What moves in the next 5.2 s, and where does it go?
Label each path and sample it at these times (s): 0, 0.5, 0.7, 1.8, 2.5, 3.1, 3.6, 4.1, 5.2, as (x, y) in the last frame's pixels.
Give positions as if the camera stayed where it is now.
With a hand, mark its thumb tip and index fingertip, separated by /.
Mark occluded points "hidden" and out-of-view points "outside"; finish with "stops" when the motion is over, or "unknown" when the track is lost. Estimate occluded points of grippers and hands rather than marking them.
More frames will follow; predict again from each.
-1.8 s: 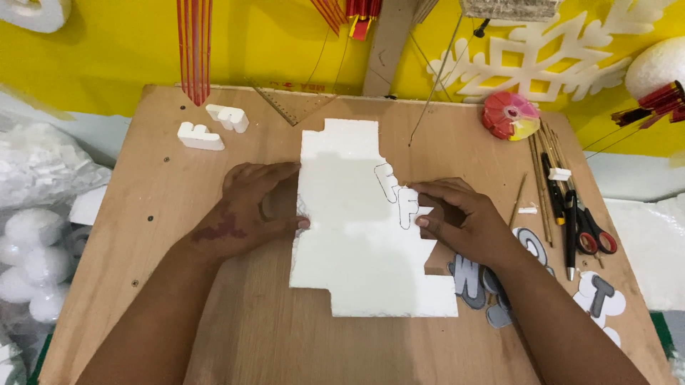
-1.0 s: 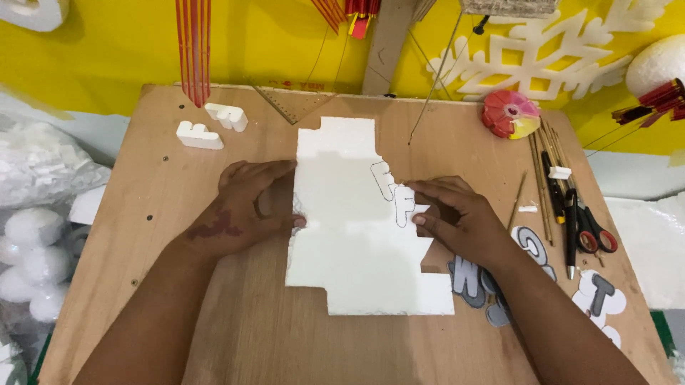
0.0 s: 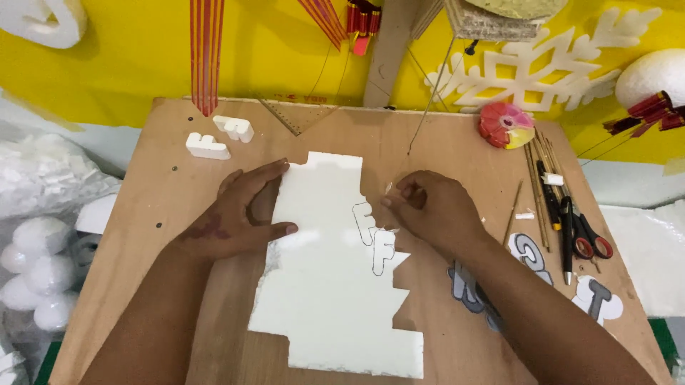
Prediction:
large white foam sheet with traced letters: (327, 265) (328, 266) (328, 267) (331, 243) (333, 242) (340, 232) (347, 221) (348, 220) (353, 216)
small white foam sliver: (389, 188) (412, 191) (467, 185) (495, 210) stops
left hand: (291, 229)/(283, 168) (293, 230)/(284, 169) (294, 230)/(283, 168) (293, 207)/(291, 166) (289, 230)/(289, 171) (288, 220)/(287, 170) (293, 220)/(292, 174) (290, 262)/(289, 178) (302, 264)/(296, 171)
right hand: (392, 204)/(399, 191) (411, 204)/(409, 197) (465, 197)/(470, 181) (419, 276)/(414, 249) (413, 263)/(400, 234) (416, 252)/(404, 221) (422, 239)/(408, 215) (420, 253)/(414, 211) (417, 247)/(409, 208)

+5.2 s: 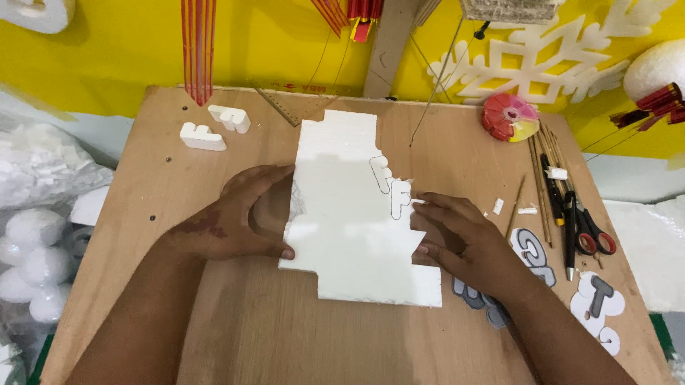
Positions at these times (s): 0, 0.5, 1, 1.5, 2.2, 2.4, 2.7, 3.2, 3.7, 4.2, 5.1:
left hand: (300, 260)/(294, 164) (298, 258)/(293, 166) (298, 258)/(293, 166) (299, 256)/(293, 167) (301, 255)/(295, 166) (301, 255)/(295, 168) (303, 253)/(297, 168) (303, 250)/(297, 166) stops

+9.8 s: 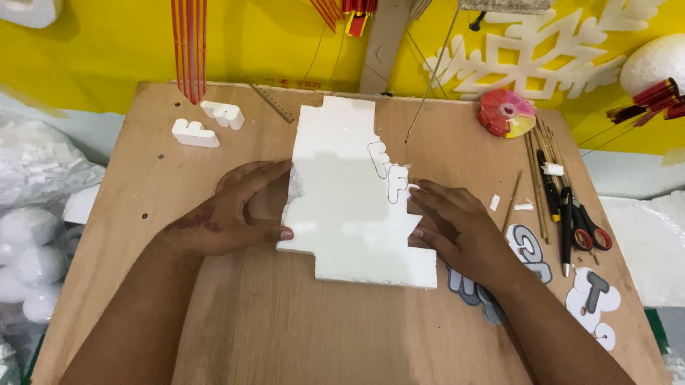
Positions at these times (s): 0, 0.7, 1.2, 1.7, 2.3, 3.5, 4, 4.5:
left hand: (288, 235)/(287, 165) (290, 237)/(286, 166) (290, 239)/(288, 166) (289, 240)/(287, 167) (293, 243)/(290, 166) (283, 248)/(282, 167) stops

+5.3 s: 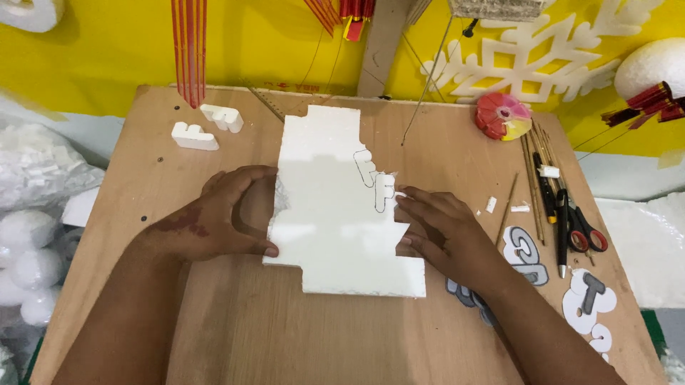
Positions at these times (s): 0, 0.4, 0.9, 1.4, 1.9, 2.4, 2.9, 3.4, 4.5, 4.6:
large white foam sheet with traced letters: (335, 204) (333, 205) (332, 204) (330, 204) (329, 204) (329, 203) (327, 202) (307, 251) (297, 292) (299, 294)
left hand: (274, 253)/(271, 174) (272, 254)/(270, 174) (270, 256)/(269, 174) (268, 256)/(268, 172) (268, 256)/(267, 173) (265, 255)/(266, 173) (266, 256)/(265, 173) (250, 200)/(237, 174) (291, 230)/(285, 176) (294, 233)/(280, 178)
right hand: (404, 236)/(392, 196) (403, 236)/(391, 196) (400, 234)/(389, 196) (399, 235)/(387, 195) (398, 235)/(386, 197) (398, 234)/(386, 194) (397, 232)/(384, 193) (394, 262)/(374, 226) (381, 265)/(370, 264) (385, 265)/(371, 260)

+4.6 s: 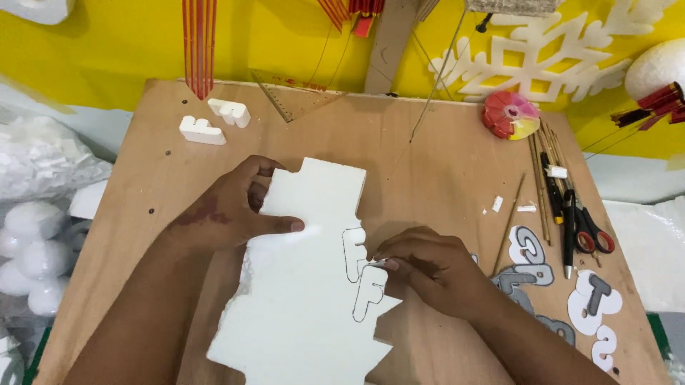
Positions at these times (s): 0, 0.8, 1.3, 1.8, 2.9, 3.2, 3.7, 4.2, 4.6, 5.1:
large white foam sheet with traced letters: (305, 289) (316, 287) (314, 288) (310, 294) (304, 287) (306, 276) (316, 267) (326, 257) (336, 241) (348, 227)
chunky white foam offcut: (377, 262) (381, 257) (380, 262) (427, 253) (548, 197) stops
left hand: (301, 227)/(287, 173) (309, 227)/(283, 169) (308, 229)/(284, 172) (302, 230)/(282, 182) (275, 204)/(275, 180) (274, 192)/(276, 167) (285, 188)/(270, 163) (273, 187)/(262, 163) (287, 226)/(281, 168) (302, 213)/(296, 159)
right hand: (391, 262)/(377, 256) (386, 258)/(380, 246) (383, 271)/(380, 262) (445, 244)/(437, 245) (562, 183)/(565, 177) (512, 203)/(511, 200) (426, 273)/(407, 241) (401, 260)/(386, 238) (410, 246)/(398, 221) (413, 233)/(402, 210)

